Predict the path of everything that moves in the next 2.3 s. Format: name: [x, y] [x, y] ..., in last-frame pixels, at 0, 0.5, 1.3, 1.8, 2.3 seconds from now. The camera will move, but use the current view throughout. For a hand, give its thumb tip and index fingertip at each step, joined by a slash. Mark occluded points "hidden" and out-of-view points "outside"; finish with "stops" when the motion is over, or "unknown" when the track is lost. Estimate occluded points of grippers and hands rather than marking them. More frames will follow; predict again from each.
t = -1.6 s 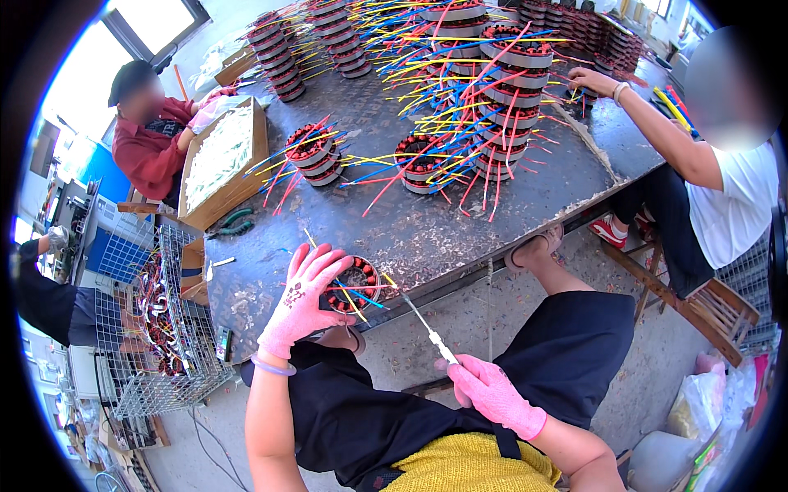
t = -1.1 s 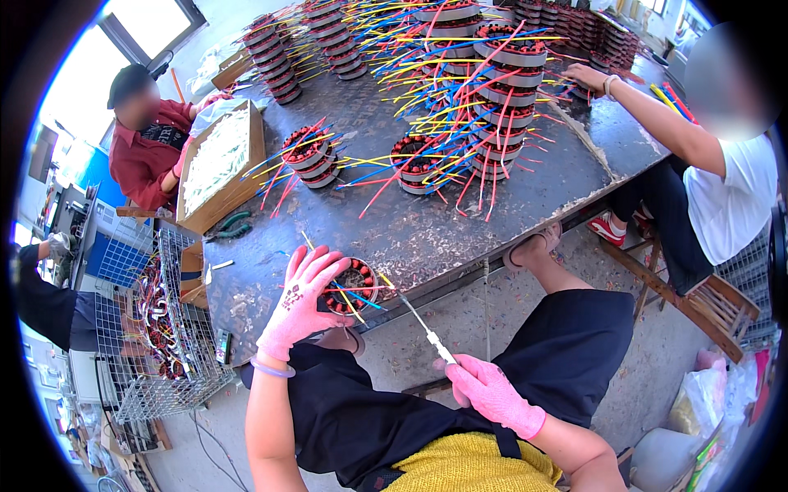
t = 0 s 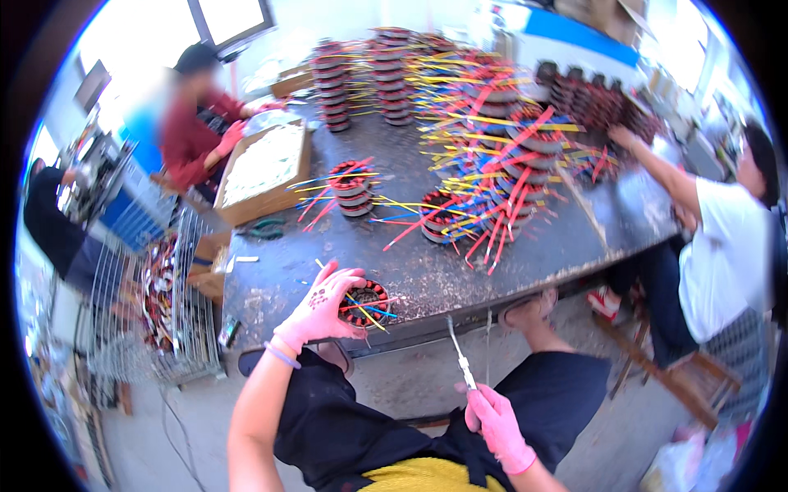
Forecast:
round motor stator with colored wires: [363, 304] [356, 268] [357, 264] [362, 265] [330, 200]
gas torch with white handle: [465, 369] [517, 358] [529, 357] [530, 356] [541, 351]
left hand: [364, 334]/[364, 281] [372, 311]/[346, 245] [378, 313]/[341, 240] [381, 312]/[346, 237] [342, 228]/[314, 184]
right hand: [471, 391]/[455, 389] [522, 381]/[502, 380] [534, 380]/[512, 379] [536, 380]/[513, 379] [543, 375]/[521, 374]

